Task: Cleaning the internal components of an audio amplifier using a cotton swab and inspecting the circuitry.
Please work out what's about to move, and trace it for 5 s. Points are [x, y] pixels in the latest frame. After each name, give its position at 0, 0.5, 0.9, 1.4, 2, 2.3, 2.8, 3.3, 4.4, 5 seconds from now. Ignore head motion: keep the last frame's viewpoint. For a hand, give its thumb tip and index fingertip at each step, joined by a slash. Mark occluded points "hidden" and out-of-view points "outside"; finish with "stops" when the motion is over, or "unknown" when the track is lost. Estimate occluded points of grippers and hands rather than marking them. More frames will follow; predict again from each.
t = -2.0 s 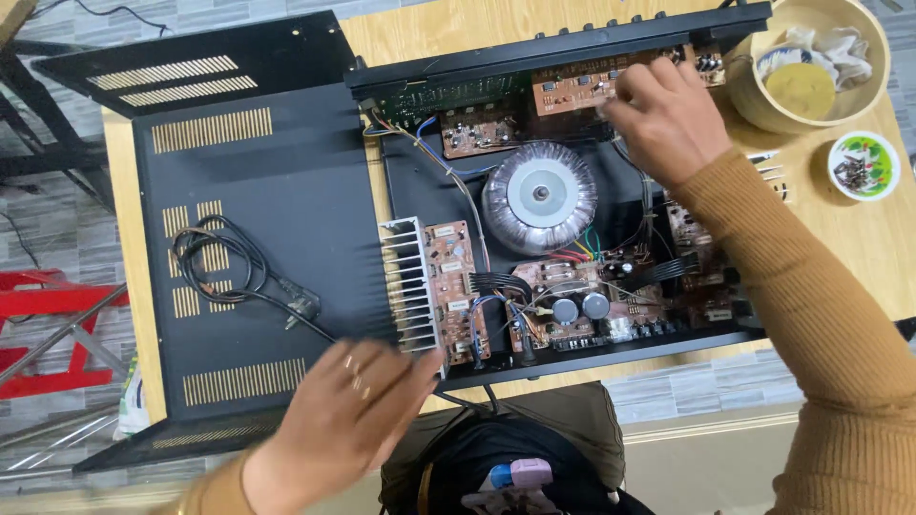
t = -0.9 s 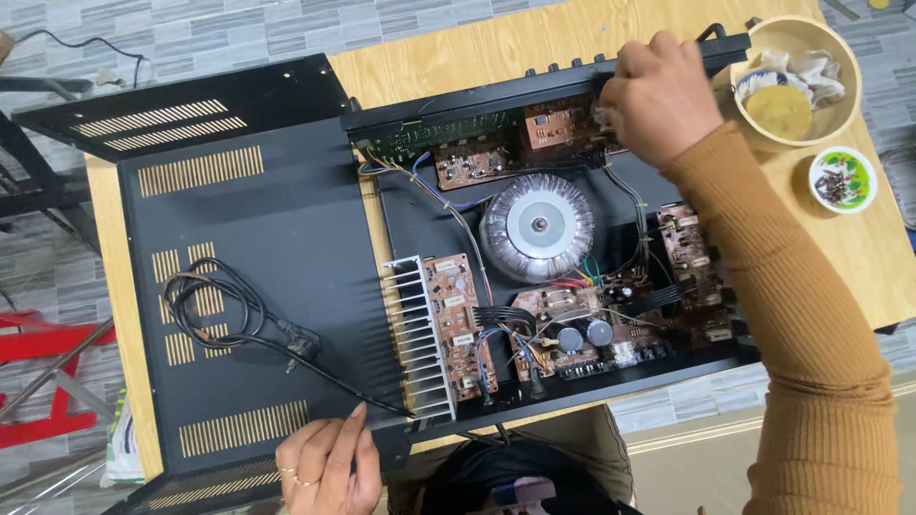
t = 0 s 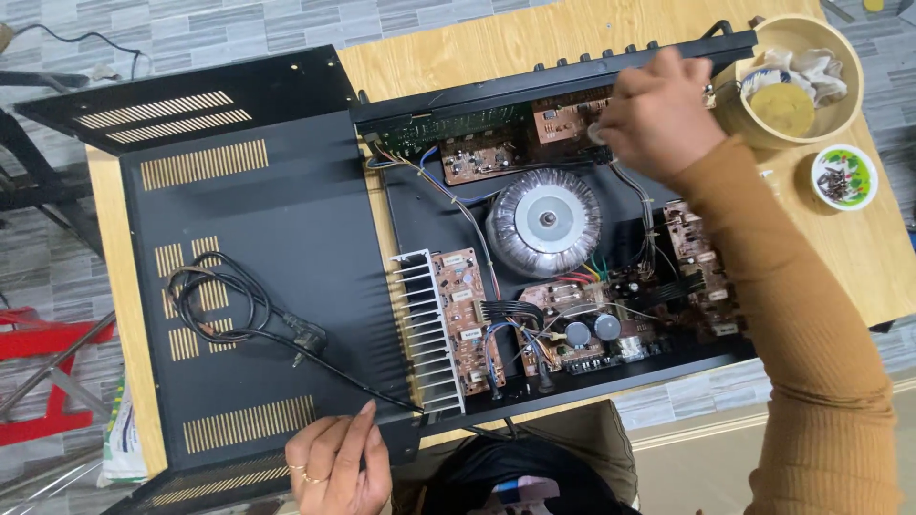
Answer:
small crumpled white cotton wipe: [595, 133] [580, 117] [573, 123] [588, 132] [606, 141] [594, 137] [599, 136] [604, 135] [574, 137] [694, 99]
left hand: [375, 425]/[371, 410] [375, 424]/[374, 410] [348, 436]/[346, 422] [354, 428]/[351, 415] [356, 431]/[354, 415] [354, 435]/[353, 418] [358, 428]/[355, 413] stops
right hand: [607, 112]/[609, 114] [581, 111]/[590, 110] [580, 116]/[583, 116] [582, 119]/[583, 120] [606, 128]/[608, 121] [608, 124]/[604, 125] [611, 128]/[618, 133] [612, 122]/[606, 119] [594, 122]/[580, 121] [719, 90]/[700, 87]

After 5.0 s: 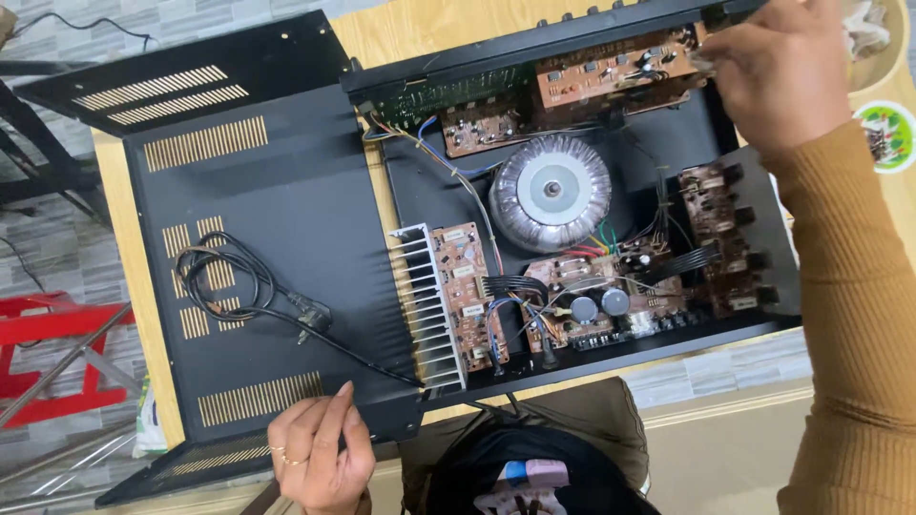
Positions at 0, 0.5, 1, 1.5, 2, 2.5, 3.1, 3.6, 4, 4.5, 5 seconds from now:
small crumpled white cotton wipe: [701, 61] [689, 51] [674, 46] [670, 32] [622, 57] [632, 52] [607, 67] [621, 63] [707, 31] [658, 59] [674, 81]
right hand: [729, 50]/[709, 48] [706, 36]/[697, 35] [697, 43]/[692, 35] [692, 39]/[681, 34] [661, 82]/[636, 51] [655, 94]/[644, 50] [634, 104]/[618, 63] [648, 93]/[632, 61] [733, 42]/[724, 23] [679, 90]/[661, 71] [688, 89]/[670, 49]

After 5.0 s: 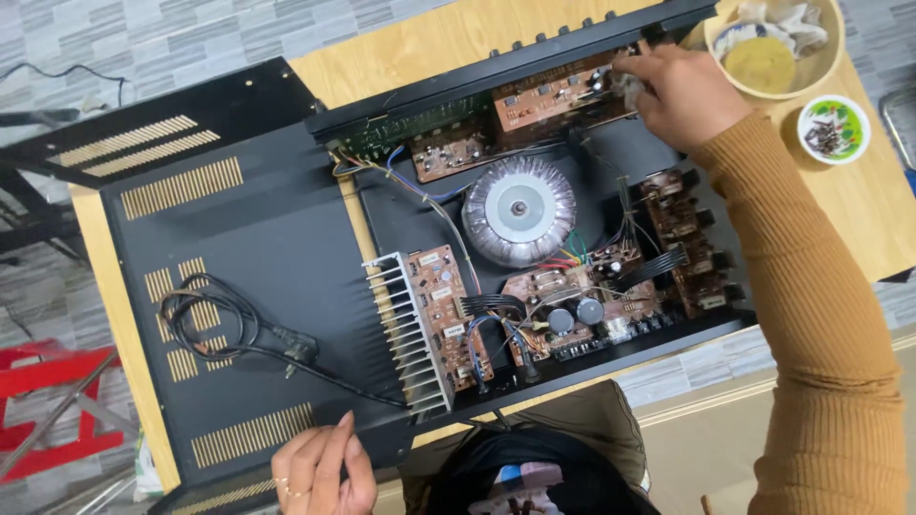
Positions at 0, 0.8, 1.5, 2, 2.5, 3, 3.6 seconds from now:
small crumpled white cotton wipe: [630, 89] [652, 65] [639, 57] [625, 80] [648, 85] [669, 67] [649, 71]
right hand: [644, 95]/[622, 60] [665, 72]/[655, 64] [658, 59]/[649, 46] [643, 75]/[643, 66] [679, 64]/[674, 63] [682, 34]/[673, 35] [671, 50]/[673, 60]

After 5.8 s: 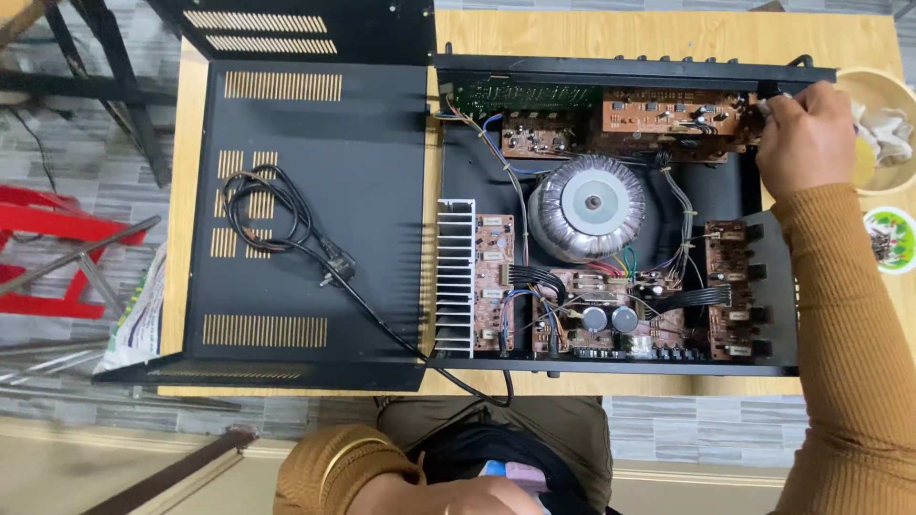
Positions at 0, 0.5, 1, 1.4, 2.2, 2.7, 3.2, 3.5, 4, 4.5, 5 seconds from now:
small crumpled white cotton wipe: [764, 109] [757, 102] [757, 168] [707, 251] [722, 227] [739, 222] [703, 237] [720, 219] [736, 226] [721, 226] [742, 191]
right hand: [780, 106]/[775, 103] [777, 97]/[771, 94] [771, 175]/[761, 162] [721, 256]/[717, 249] [722, 244]/[728, 239] [743, 243]/[743, 228] [727, 248]/[714, 238] [728, 233]/[724, 212] [760, 228]/[755, 217] [732, 223]/[734, 212] [741, 193]/[749, 170]

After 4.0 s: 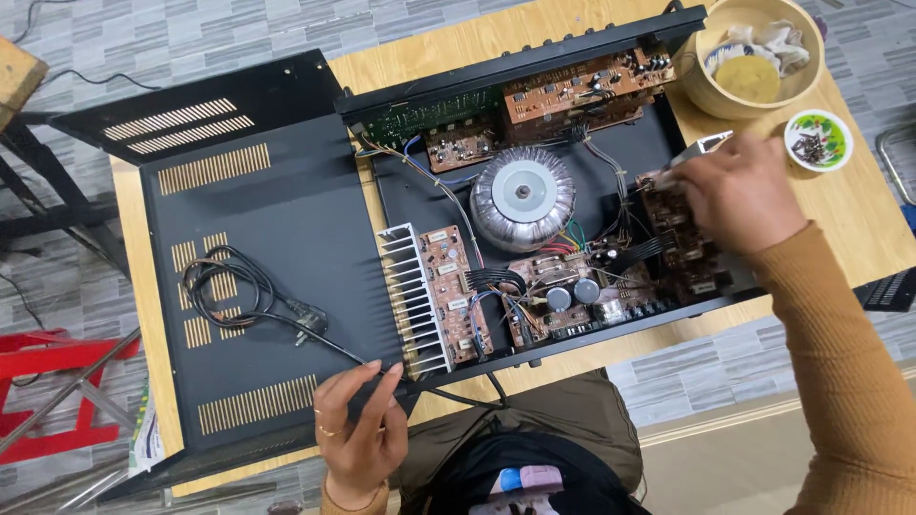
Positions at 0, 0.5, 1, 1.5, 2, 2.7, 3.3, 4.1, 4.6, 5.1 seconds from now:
small crumpled white cotton wipe: [666, 180] [656, 183] [662, 147] [654, 169] [657, 179] [662, 194] hidden hidden hidden [638, 218]
right hand: [686, 176]/[680, 167] [663, 178]/[664, 167] [661, 148]/[662, 125] [653, 164]/[651, 165] [670, 169]/[666, 160] [674, 196]/[672, 185] [682, 197]/[690, 195] [680, 216]/[691, 203] [668, 216]/[661, 209] [655, 215]/[652, 211]

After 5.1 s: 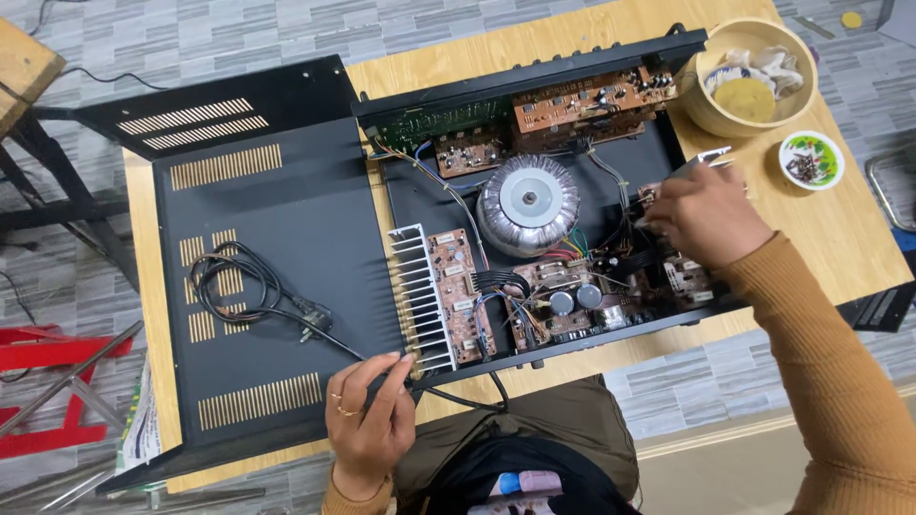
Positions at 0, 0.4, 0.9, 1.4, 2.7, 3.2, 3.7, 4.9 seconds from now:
small crumpled white cotton wipe: [643, 223] [651, 218] [657, 218] hidden [651, 227] [608, 234] [452, 248] [456, 253]
left hand: [398, 382]/[411, 358] [399, 383]/[412, 357] [400, 383]/[412, 359] [406, 403]/[418, 377] [430, 416]/[437, 401] [453, 402]/[459, 382] [437, 407]/[445, 390] [429, 406]/[438, 385]
right hand: [659, 222]/[656, 217] [663, 213]/[663, 211] [674, 212]/[680, 218] [659, 218]/[654, 212] [668, 222]/[664, 213] [632, 242]/[611, 227] [471, 249]/[454, 241] [493, 250]/[456, 246]

